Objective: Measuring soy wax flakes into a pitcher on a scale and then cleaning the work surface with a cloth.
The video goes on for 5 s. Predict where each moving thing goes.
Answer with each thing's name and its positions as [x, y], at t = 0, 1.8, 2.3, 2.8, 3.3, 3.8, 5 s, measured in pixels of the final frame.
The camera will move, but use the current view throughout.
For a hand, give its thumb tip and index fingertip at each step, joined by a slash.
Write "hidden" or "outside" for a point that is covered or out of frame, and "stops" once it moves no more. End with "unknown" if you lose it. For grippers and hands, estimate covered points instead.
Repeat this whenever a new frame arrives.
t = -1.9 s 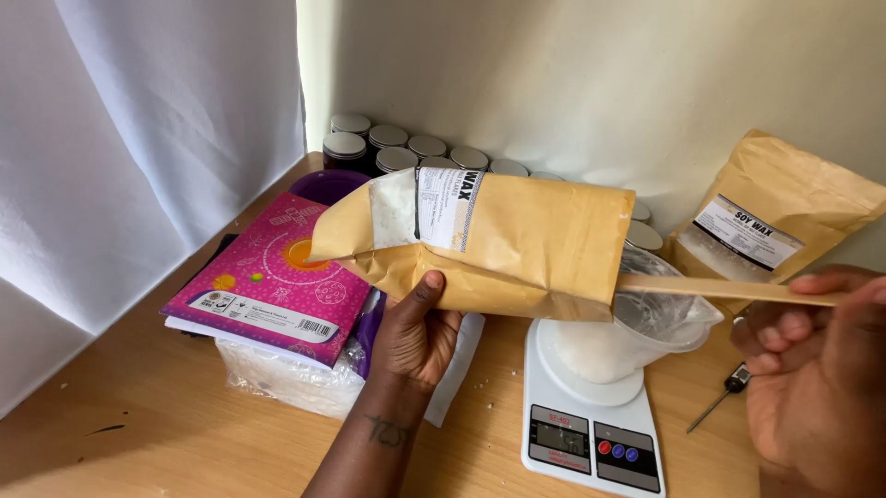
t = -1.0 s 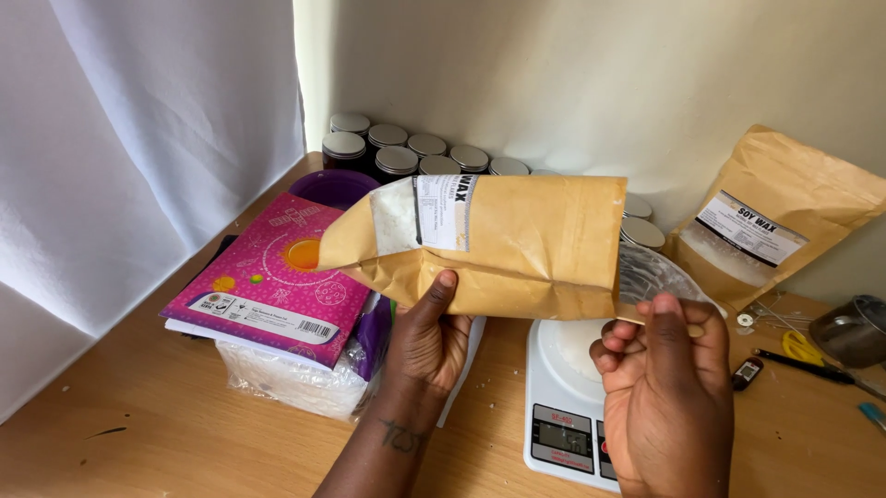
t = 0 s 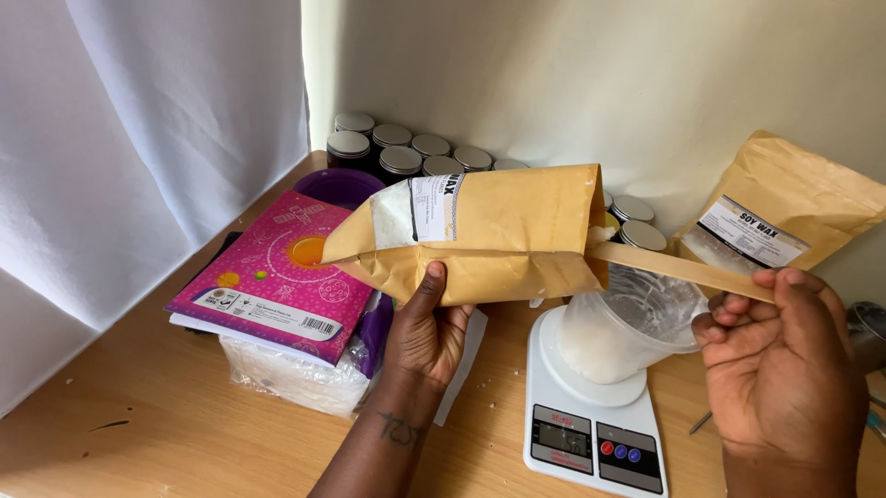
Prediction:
open kraft paper soy wax bag: [473, 235] [475, 235] [477, 235] [478, 237] [480, 237] [494, 253] [500, 256]
flat wooden stick: [685, 270] [781, 299] [727, 291] [746, 295] [801, 263] [657, 328] [665, 309]
left hand: [439, 266]/[420, 231] [442, 264]/[420, 229] [443, 263]/[421, 229] [443, 263]/[423, 231] [446, 256]/[428, 234] [452, 273]/[439, 235] [477, 282]/[446, 234]
right hand: [782, 274]/[777, 284] outside/[877, 297] [791, 274]/[768, 266] [820, 280]/[798, 270] outside/[872, 332] [736, 340]/[697, 323] [679, 298]/[656, 297]

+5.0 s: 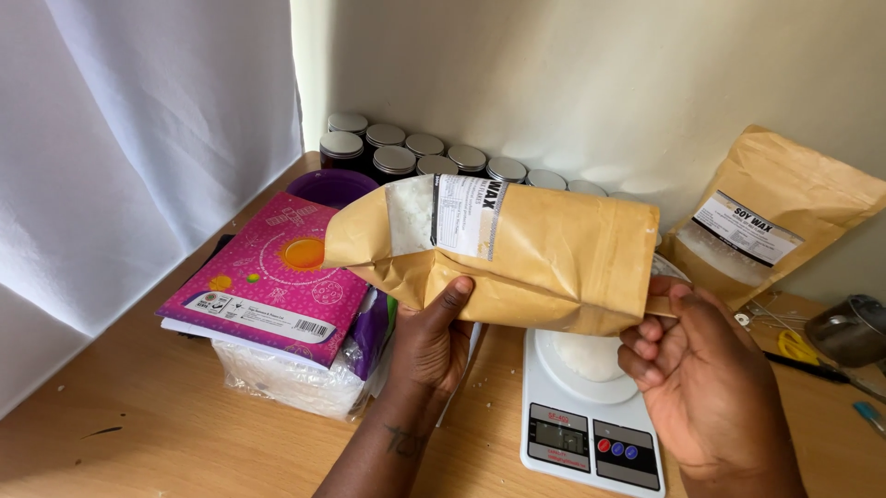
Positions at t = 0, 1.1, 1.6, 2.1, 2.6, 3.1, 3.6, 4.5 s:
open kraft paper soy wax bag: [493, 255] [464, 232] [464, 230] [464, 228] [465, 228] [464, 229] [474, 241] [489, 252]
flat wooden stick: [659, 306] [679, 269] [770, 258] [730, 294] [744, 294] hidden hidden [673, 300]
left hand: [469, 281]/[438, 233] [423, 264]/[417, 233] [423, 262]/[413, 232] [420, 261]/[414, 233] [421, 260]/[414, 232] [422, 258]/[412, 232] [429, 270]/[424, 235] [438, 275]/[432, 238]
right hand: [673, 294]/[650, 293] [791, 275]/[765, 275] outside [841, 267]/[796, 271] [820, 269]/[783, 274] unknown

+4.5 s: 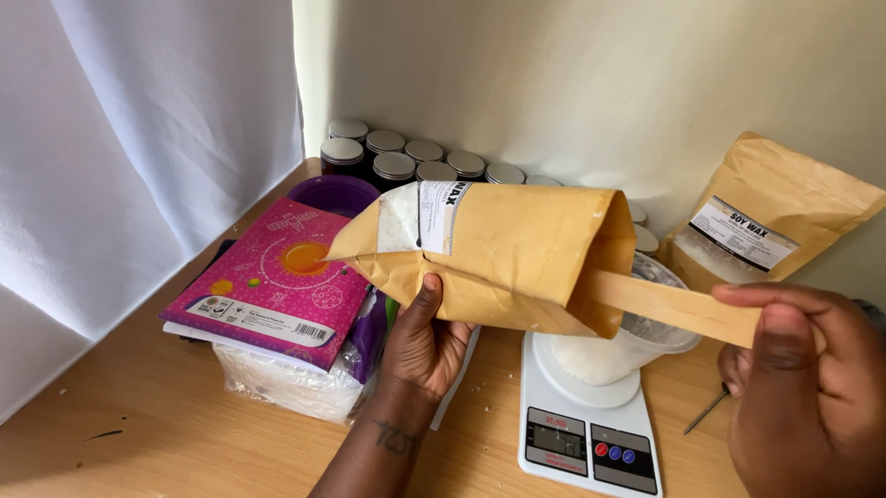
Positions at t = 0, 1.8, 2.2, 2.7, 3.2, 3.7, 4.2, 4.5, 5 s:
open kraft paper soy wax bag: [487, 257] [460, 238] [461, 237] [462, 238] [481, 258] [481, 260] [477, 257] [487, 260] [474, 253]
flat wooden stick: [667, 304] [771, 281] [730, 302] [727, 308] [724, 314] [722, 320] [623, 329] [631, 326] [626, 301]
left hand: [437, 279]/[431, 243] [419, 268]/[411, 239] [419, 267]/[413, 238] [420, 263]/[415, 243] [436, 282]/[428, 243] [440, 285]/[426, 243] [444, 283]/[424, 243] [454, 287]/[435, 241] [443, 280]/[420, 243]
right hand: [763, 309]/[719, 303] [881, 290]/[848, 274] [795, 281]/[757, 284] unknown

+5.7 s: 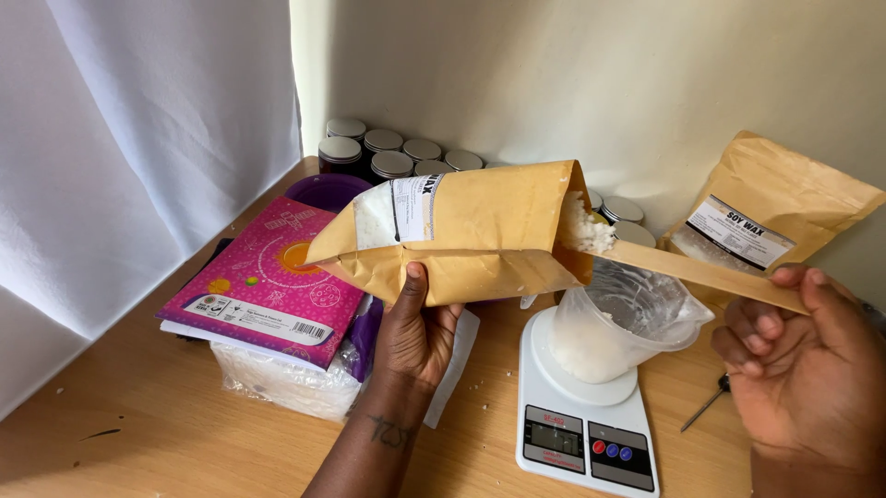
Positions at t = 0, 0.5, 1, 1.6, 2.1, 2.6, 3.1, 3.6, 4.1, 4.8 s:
open kraft paper soy wax bag: [457, 235] [455, 234] [456, 235] [456, 235] [458, 236] [476, 248] [486, 260] [524, 285] [486, 263] [490, 264]
flat wooden stick: [692, 271] [703, 291] [712, 309] [709, 299] [709, 305] [709, 311] [648, 323] [677, 299] [702, 279] [650, 319]
left hand: [416, 265]/[408, 234] [416, 264]/[406, 233] [416, 264]/[406, 234] [416, 266]/[407, 234] [416, 256]/[408, 236] [429, 272]/[424, 240] [439, 281]/[432, 240] [463, 303]/[466, 253] [442, 291]/[433, 243] [466, 293]/[444, 247]

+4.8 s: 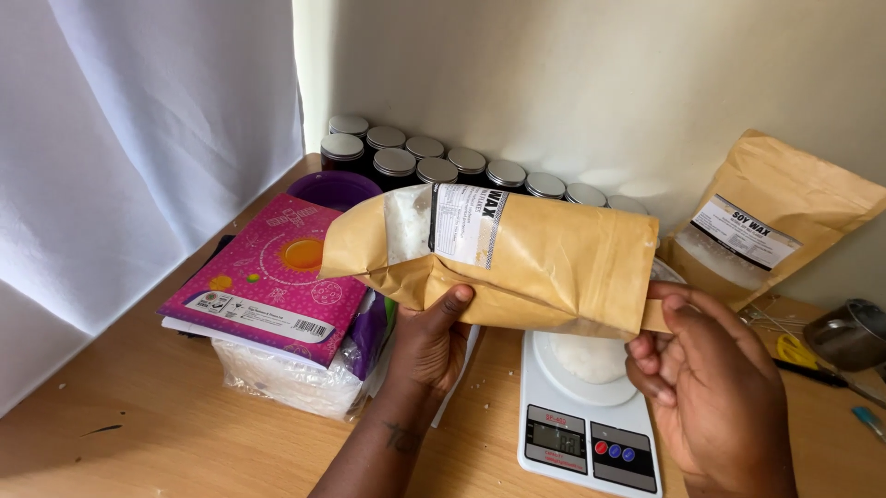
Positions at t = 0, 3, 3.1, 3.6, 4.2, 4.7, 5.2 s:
open kraft paper soy wax bag: [493, 260] [470, 244] [479, 251] [524, 284] [513, 272] [486, 258] [491, 259]
flat wooden stick: [655, 315] [749, 291] [715, 292] [682, 298] [639, 306] [669, 311] [641, 321]
left hand: [469, 289]/[447, 243] [437, 272]/[425, 240] [441, 276]/[431, 240] [470, 289]/[470, 249] [462, 283]/[455, 248] [461, 284]/[437, 240] [470, 287]/[444, 244]
right hand: [670, 310]/[642, 296] outside/[874, 302] [862, 316]/[815, 287] [642, 317]/[611, 297] [665, 315]/[635, 310] [745, 298]/[718, 301] [644, 306]/[643, 308]

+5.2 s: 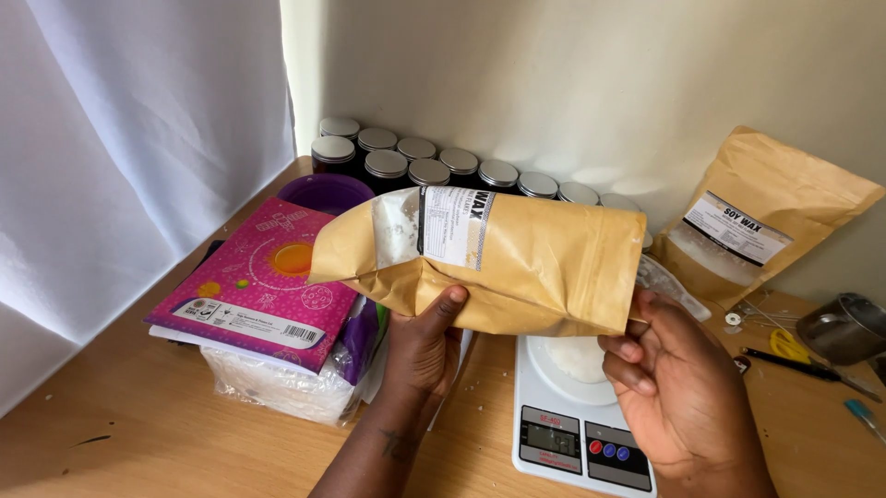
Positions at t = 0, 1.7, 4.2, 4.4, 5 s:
open kraft paper soy wax bag: [485, 260] [446, 235] [454, 237] [461, 242] [489, 251]
flat wooden stick: [637, 321] [763, 284] [664, 312] [642, 319] [635, 312]
left hand: [463, 289]/[438, 245] [410, 266]/[393, 236] [413, 265]/[406, 240] [418, 268]/[413, 243] [432, 275]/[438, 251]
right hand: [639, 305]/[638, 308] outside/[831, 276] [834, 340]/[775, 317] [717, 330]/[673, 314] [723, 345]/[709, 278]

